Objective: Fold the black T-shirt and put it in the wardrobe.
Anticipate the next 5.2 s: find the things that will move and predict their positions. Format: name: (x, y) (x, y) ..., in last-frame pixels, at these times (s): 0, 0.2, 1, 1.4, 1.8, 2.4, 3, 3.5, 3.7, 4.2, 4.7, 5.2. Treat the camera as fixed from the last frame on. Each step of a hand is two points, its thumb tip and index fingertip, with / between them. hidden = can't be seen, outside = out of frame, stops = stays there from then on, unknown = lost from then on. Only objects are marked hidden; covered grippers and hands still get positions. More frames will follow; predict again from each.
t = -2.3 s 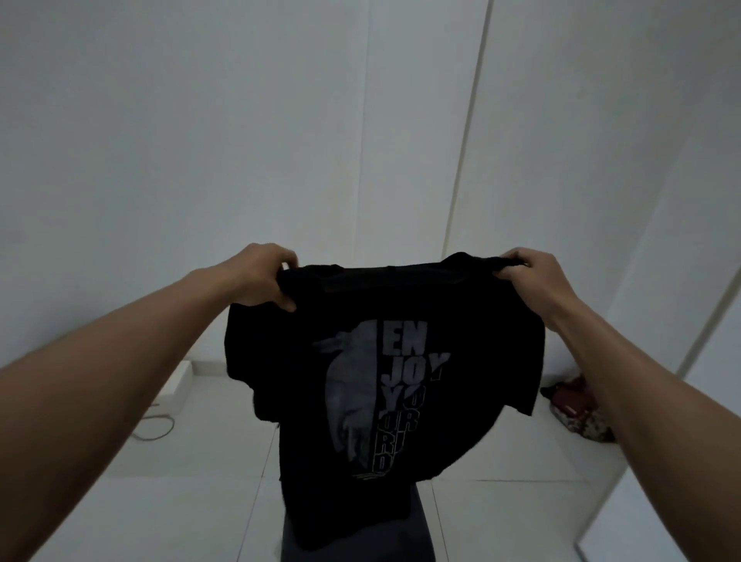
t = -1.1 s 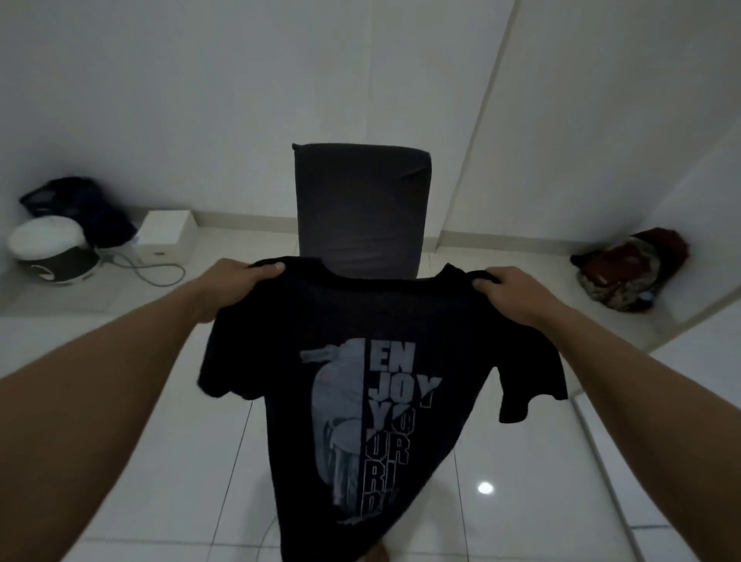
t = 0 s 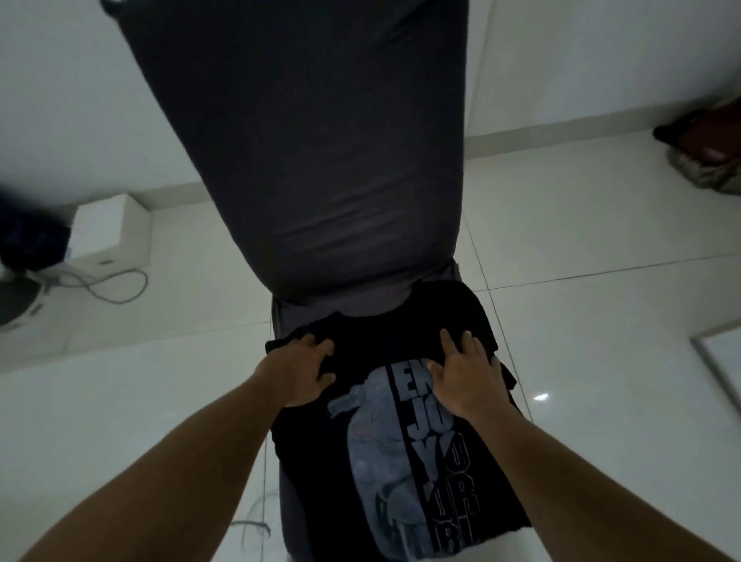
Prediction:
black T-shirt with gray scooter print and lettering: (399, 446) (402, 443) (406, 428) (406, 428) (403, 426) (402, 422) (409, 420) (411, 418) (408, 419) (410, 420) (414, 420) (406, 420)
left hand: (334, 376)/(328, 350) (328, 370)/(327, 348) (350, 388)/(375, 354) (297, 376)/(318, 342) (291, 383)/(285, 350) (267, 360)/(275, 365) (265, 377)/(264, 374) (270, 360)/(282, 355) (255, 377)/(265, 378) (266, 368)/(264, 360) (266, 361)/(265, 357) (250, 354)/(256, 354)
right hand: (431, 358)/(447, 326) (441, 361)/(467, 330) (399, 482)/(445, 474) (344, 550)/(380, 548) (303, 530)/(338, 539) outside outside outside outside outside outside outside

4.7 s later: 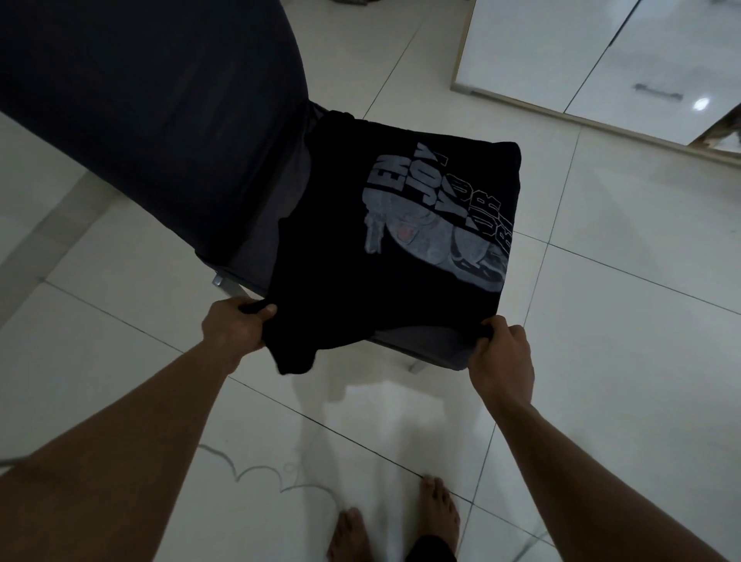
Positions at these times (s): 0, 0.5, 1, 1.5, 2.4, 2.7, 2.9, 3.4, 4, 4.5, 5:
black T-shirt with gray scooter print and lettering: (411, 222) (409, 224) (408, 223) (411, 225) (418, 224) (415, 222) (412, 227) (414, 202) (415, 205) (413, 212) (417, 192)
left hand: (273, 305)/(268, 310) (257, 305)/(262, 301) (280, 251)/(289, 258) (320, 340)/(291, 326) (254, 287)/(286, 256) (268, 266)/(291, 257) (268, 230)/(281, 229) (287, 157)/(288, 148) (299, 157)/(295, 141) (343, 106)/(320, 123) (347, 58)/(336, 83)
right hand: (489, 337)/(486, 324) (492, 336)/(489, 328) (505, 335)/(501, 330) (496, 340)/(488, 343) (520, 331)/(517, 336) (541, 330)/(534, 311) (551, 301)/(540, 290) (561, 218)/(549, 224) (522, 203)/(531, 189) (500, 150)/(497, 131) (534, 131)/(524, 128)

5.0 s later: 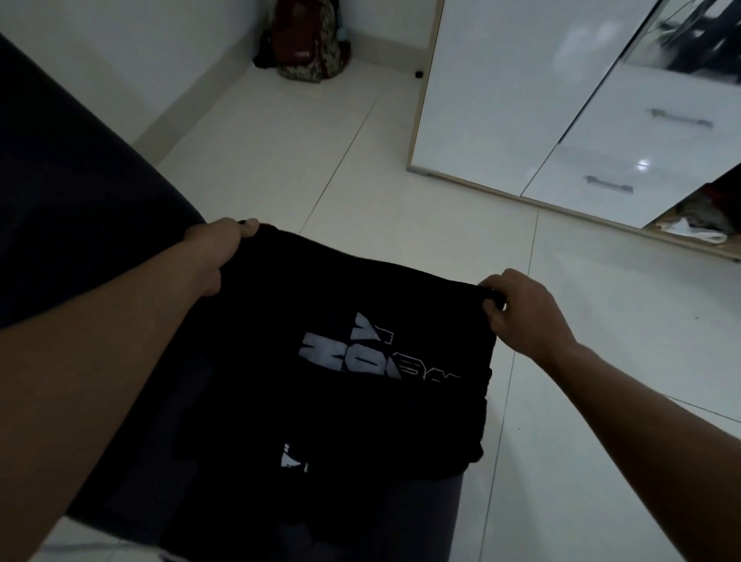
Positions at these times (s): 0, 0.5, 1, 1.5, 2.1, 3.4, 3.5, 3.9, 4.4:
black T-shirt with gray scooter print and lettering: (359, 365) (358, 375) (359, 374) (366, 356) (360, 380) (352, 379) (352, 379) (352, 379) (374, 390)
left hand: (264, 223)/(255, 241) (242, 301)/(240, 309) (251, 272)/(248, 288) (262, 202)/(265, 216) (243, 279)/(251, 280) (305, 383)/(272, 355) (311, 387)/(272, 357) (357, 429)/(308, 415) (465, 450)/(452, 471)
right hand: (490, 300)/(479, 293) (493, 389)/(489, 378) (516, 344)/(508, 337) (512, 313)/(504, 315) (507, 395)/(500, 394) (404, 378)/(374, 351) (403, 376)/(370, 347) (413, 379)/(376, 354) (475, 367)/(444, 356)

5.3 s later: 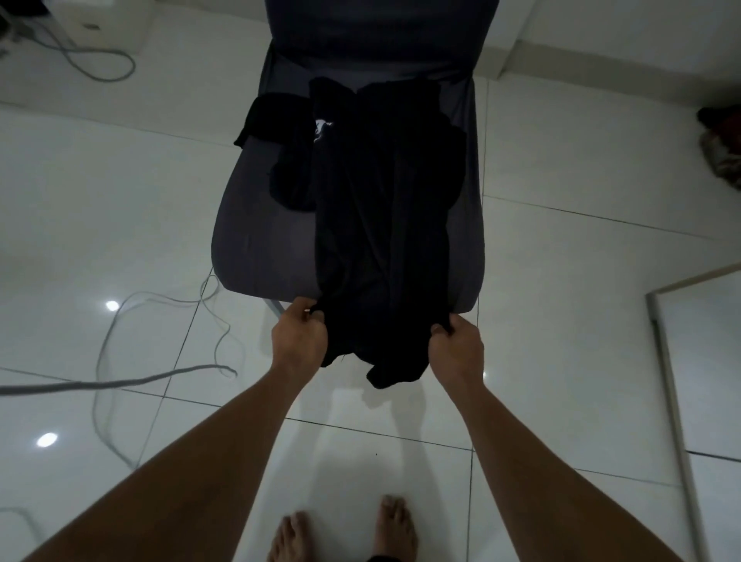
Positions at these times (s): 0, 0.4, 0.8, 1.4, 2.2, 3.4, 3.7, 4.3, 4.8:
black T-shirt with gray scooter print and lettering: (382, 232) (381, 229) (377, 270) (373, 223) (383, 158) (392, 158) (392, 158) (379, 83) outside
left hand: (315, 317)/(325, 309) (347, 348)/(339, 331) (315, 344)/(320, 352) (312, 233)/(319, 228) (326, 84)/(326, 89) (393, 40)/(386, 77) (428, 2)/(398, 65) outside unknown
right hand: (439, 330)/(432, 332) (403, 351)/(398, 337) (417, 364)/(406, 355) (419, 247)/(437, 238) (426, 105)/(412, 108) (406, 76)/(428, 63) (407, 87)/(388, 65) (406, 32)/(417, 30) unknown

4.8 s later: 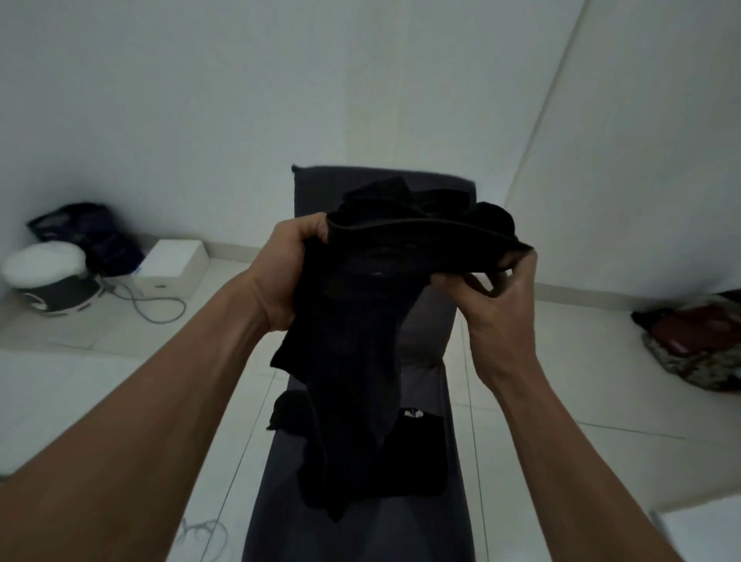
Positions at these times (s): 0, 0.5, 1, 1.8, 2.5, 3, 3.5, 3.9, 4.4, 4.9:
black T-shirt with gray scooter print and lettering: (365, 319) (444, 233) outside hidden hidden hidden hidden hidden hidden hidden
left hand: (344, 245)/(346, 244) outside/(445, 9) unknown
right hand: (436, 279)/(482, 259) (662, 0)/(547, 65) unknown

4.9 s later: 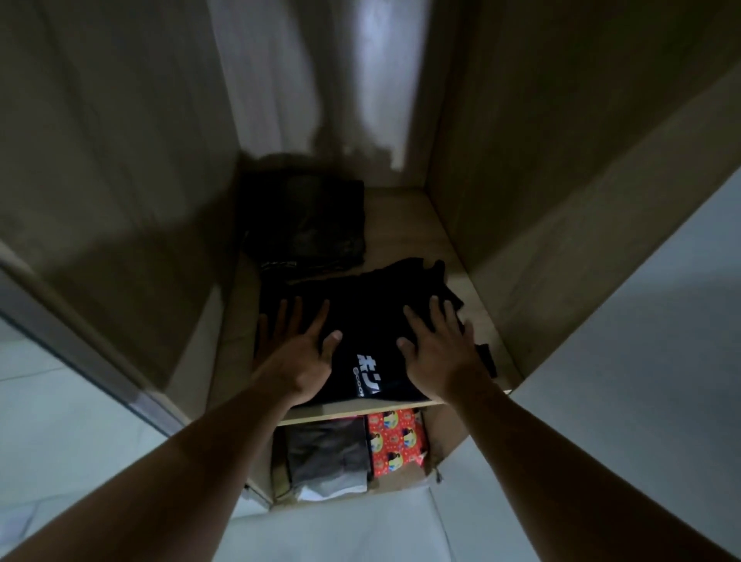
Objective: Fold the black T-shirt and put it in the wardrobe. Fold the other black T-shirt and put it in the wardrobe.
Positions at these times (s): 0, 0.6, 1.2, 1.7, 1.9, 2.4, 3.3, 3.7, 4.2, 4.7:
right hand: (403, 334)/(410, 300) (399, 332)/(412, 298) (103, 399)/(202, 215) unknown

